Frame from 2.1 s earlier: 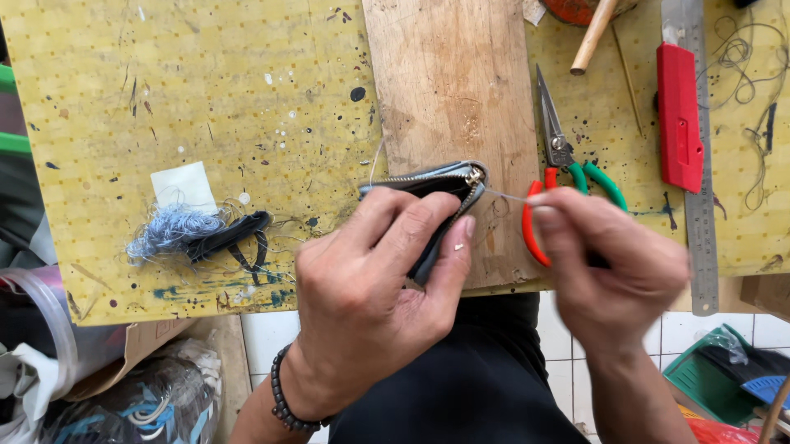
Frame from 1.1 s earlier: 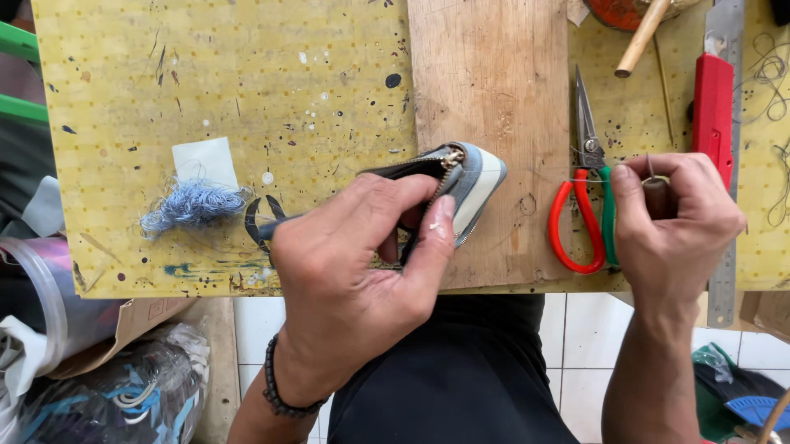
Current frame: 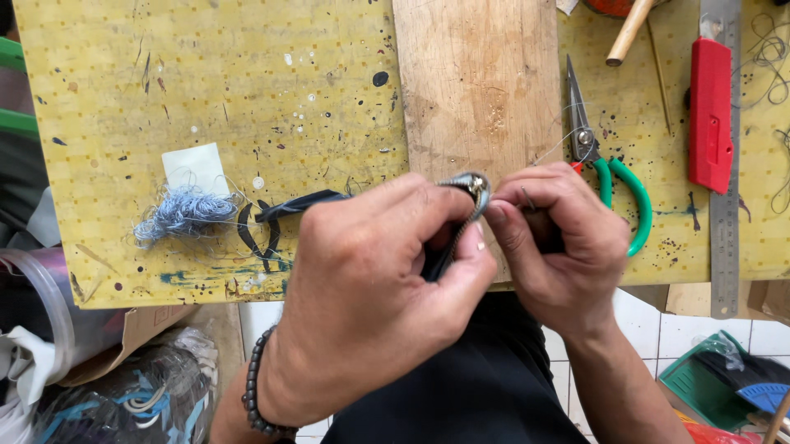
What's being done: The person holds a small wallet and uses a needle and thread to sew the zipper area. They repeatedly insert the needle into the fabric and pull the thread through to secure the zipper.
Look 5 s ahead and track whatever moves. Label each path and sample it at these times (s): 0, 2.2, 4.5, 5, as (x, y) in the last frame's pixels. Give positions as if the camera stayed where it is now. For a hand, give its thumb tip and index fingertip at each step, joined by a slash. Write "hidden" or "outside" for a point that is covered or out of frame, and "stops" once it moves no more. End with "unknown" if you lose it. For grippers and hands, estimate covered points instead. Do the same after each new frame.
small blue and white zipper wallet: (451, 222) (403, 258) (394, 268) (422, 234)
wooden-handled sewing awl: (541, 228) hidden hidden (515, 290)
thin pale sewing thread: (543, 154) (611, 131) hidden (520, 118)
left hand: (473, 229)/(469, 239) (403, 209)/(404, 213) (391, 226)/(395, 220) (415, 246)/(415, 224)
right hand: (493, 208)/(503, 216) (782, 92)/(734, 129) unknown

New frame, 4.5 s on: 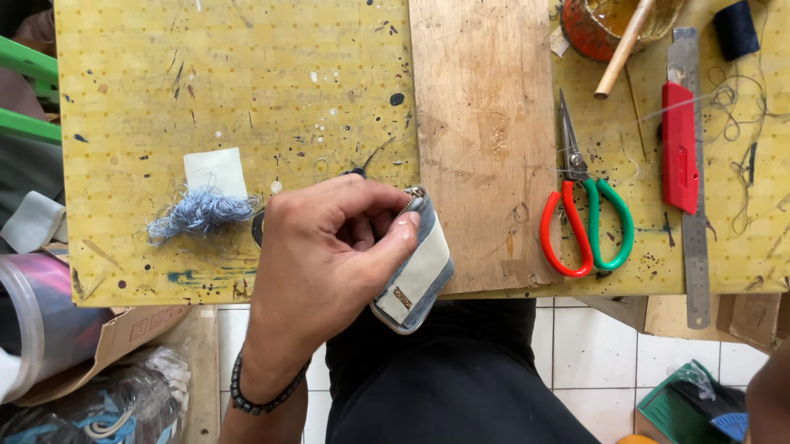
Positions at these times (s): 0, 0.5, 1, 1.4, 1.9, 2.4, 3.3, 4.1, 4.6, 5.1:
small blue and white zipper wallet: (413, 263) (441, 232) (436, 229) (430, 224) (433, 226) (437, 225) (443, 231) (459, 234) stops
wooden-handled sewing awl: hidden (520, 288) (505, 265) (529, 275) (525, 269) (534, 269) (567, 294) (590, 302) (581, 296) (573, 295)
left hand: (413, 225)/(416, 220) (434, 244)/(435, 223) (430, 237)/(434, 222) (457, 259)/(462, 235) (447, 257)/(450, 233) (460, 257)/(467, 232) (480, 279)/(478, 259) (485, 322)/(518, 277) (482, 310)/(516, 275) (487, 273)/(502, 245)

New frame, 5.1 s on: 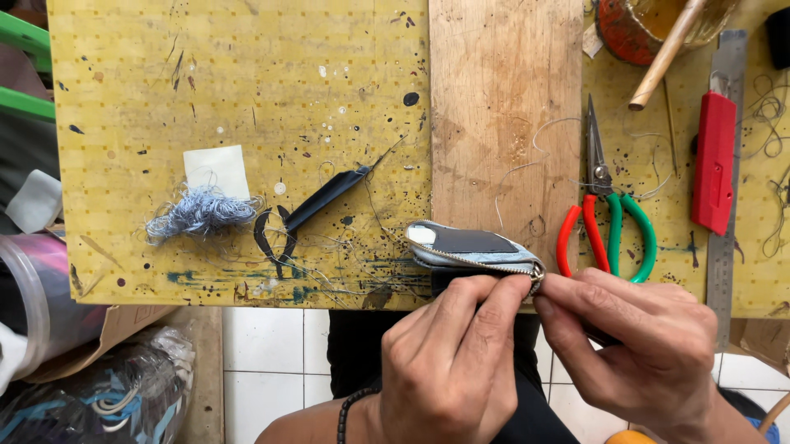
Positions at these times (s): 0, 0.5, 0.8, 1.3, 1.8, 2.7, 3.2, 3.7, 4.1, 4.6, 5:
small blue and white zipper wallet: (475, 259) (483, 260) (483, 260) (492, 274) (479, 257) (477, 253) (486, 256) (484, 252) (483, 255) (481, 255) (487, 255)
wooden-handled sewing awl: (595, 331) (594, 338) (588, 330) (608, 306) (598, 304) (578, 322) (579, 315) (582, 284) (617, 279) (592, 302) (575, 320)
thin pale sewing thread: (541, 152) (541, 152) (541, 152) (541, 152) (541, 152) (541, 152) (521, 254) (530, 246) (551, 264) (528, 243) (539, 243)
left hand: (506, 313)/(524, 281) (523, 322)/(539, 289) (522, 325)/(537, 288) (468, 318)/(479, 307) (515, 311)/(538, 277) (493, 309)/(518, 279) (468, 272)/(499, 250) (461, 270)/(490, 247) (462, 268)/(491, 246) (477, 270)/(486, 244) (478, 265)/(487, 243)
right hand: (546, 301)/(543, 298) (546, 306)/(551, 310) (542, 310)/(545, 312) (571, 289)/(574, 275) (559, 293)/(554, 287) (539, 284)/(543, 281) (541, 294)/(541, 289) (524, 258)/(540, 236) (595, 300)/(579, 286) (543, 318)/(543, 227) (537, 297)/(533, 276)

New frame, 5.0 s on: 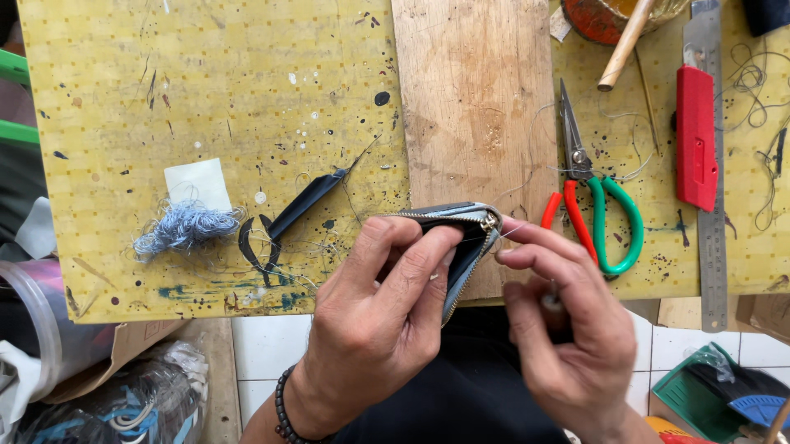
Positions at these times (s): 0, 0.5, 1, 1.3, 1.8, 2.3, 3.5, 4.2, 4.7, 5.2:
small blue and white zipper wallet: (454, 249) (451, 245) (444, 244) (444, 240) (455, 252) (449, 242) (447, 289) (450, 301) (454, 295) (462, 279)
wooden-handled sewing awl: (553, 308) (529, 331) (582, 314) hidden hidden hidden (545, 273) (541, 279) (610, 215) (547, 279)
thin pale sewing thread: (509, 233) (504, 230) (496, 242) (586, 208) (513, 240) (529, 189) (503, 228) (496, 242) (532, 207) (499, 245)
left hand: (446, 260)/(453, 236) (449, 260)/(455, 232) (442, 259)/(439, 244) (435, 245)/(387, 303) (423, 268)/(424, 302) (442, 262)/(451, 250) (433, 305)/(446, 297) (435, 279)/(458, 265) (436, 286)/(463, 280) (464, 280)/(479, 267)
right hand: (516, 288)/(509, 267) (489, 316)/(489, 277) (559, 349)/(526, 268) outside (512, 251)/(530, 203) (603, 168)/(605, 163) (484, 250)/(489, 253) (491, 248)/(498, 249) (595, 195)/(598, 179) (491, 251)/(496, 251)

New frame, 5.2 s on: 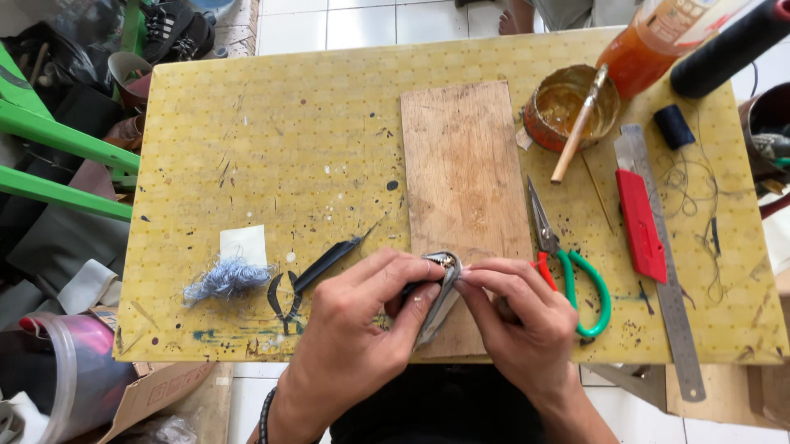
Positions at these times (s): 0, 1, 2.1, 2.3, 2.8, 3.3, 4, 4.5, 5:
small blue and white zipper wallet: (434, 294) (461, 238) (446, 220) (445, 207) (424, 200) (390, 188) (405, 196) (417, 197) (416, 191)
wooden-handled sewing awl: (506, 308) (526, 279) (677, 310) (664, 294) (527, 251) (518, 249) (504, 245) (572, 286) (639, 375)
thin pale sewing thread: (463, 274) (488, 231) (556, 276) (551, 258) (471, 226) (567, 219) (469, 199) (484, 234) (506, 268)
left hand: (436, 294)/(446, 285) (462, 246)/(474, 232) (437, 220)/(444, 210) (442, 218)/(446, 197) (434, 218)/(437, 213) (391, 202)/(396, 202) (416, 207)/(418, 209) (432, 210)/(435, 215) (409, 183)/(414, 193)
right hand: (464, 288)/(467, 286) (489, 259)/(495, 268) (634, 288)/(642, 291) (624, 279)/(628, 264) (487, 238)/(486, 241) (712, 227)/(715, 235) (453, 229)/(463, 226) (563, 314)/(558, 314) (618, 381)/(618, 392)

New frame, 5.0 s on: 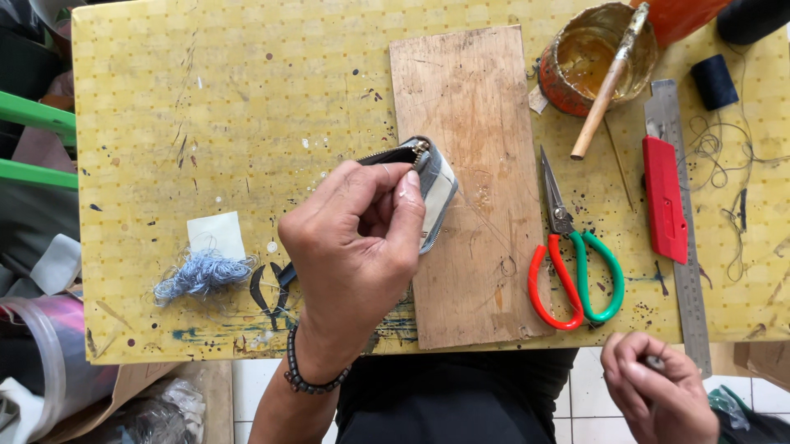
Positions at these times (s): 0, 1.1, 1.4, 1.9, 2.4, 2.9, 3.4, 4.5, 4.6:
small blue and white zipper wallet: (420, 191) (424, 197) (419, 173) (412, 163) (462, 210) (454, 226) (432, 215) (434, 228) (456, 275)
wooden-handled sewing awl: (653, 364) (640, 368) (633, 406) (604, 410) (571, 294) (536, 310) (529, 264) (527, 261) (530, 275)
thin pale sewing thread: (512, 247) (516, 252) (501, 255) (496, 250) (490, 253) (483, 262) (469, 250) hidden hidden
left hand: (410, 181)/(417, 193) (419, 190)/(425, 202) (383, 153)/(389, 158) (371, 145)/(377, 150) (441, 206)/(444, 209) (436, 219)/(439, 226) (440, 245)/(458, 223) (465, 264)/(468, 250) (463, 281)/(463, 270)
right hand: (631, 371)/(628, 380) (629, 391)/(629, 397) (618, 423)/(607, 422) (592, 410)/(581, 422) (507, 264)/(511, 254) (495, 305)/(503, 314) (468, 233)/(481, 234) (480, 260)/(485, 264) (481, 276)/(489, 285)

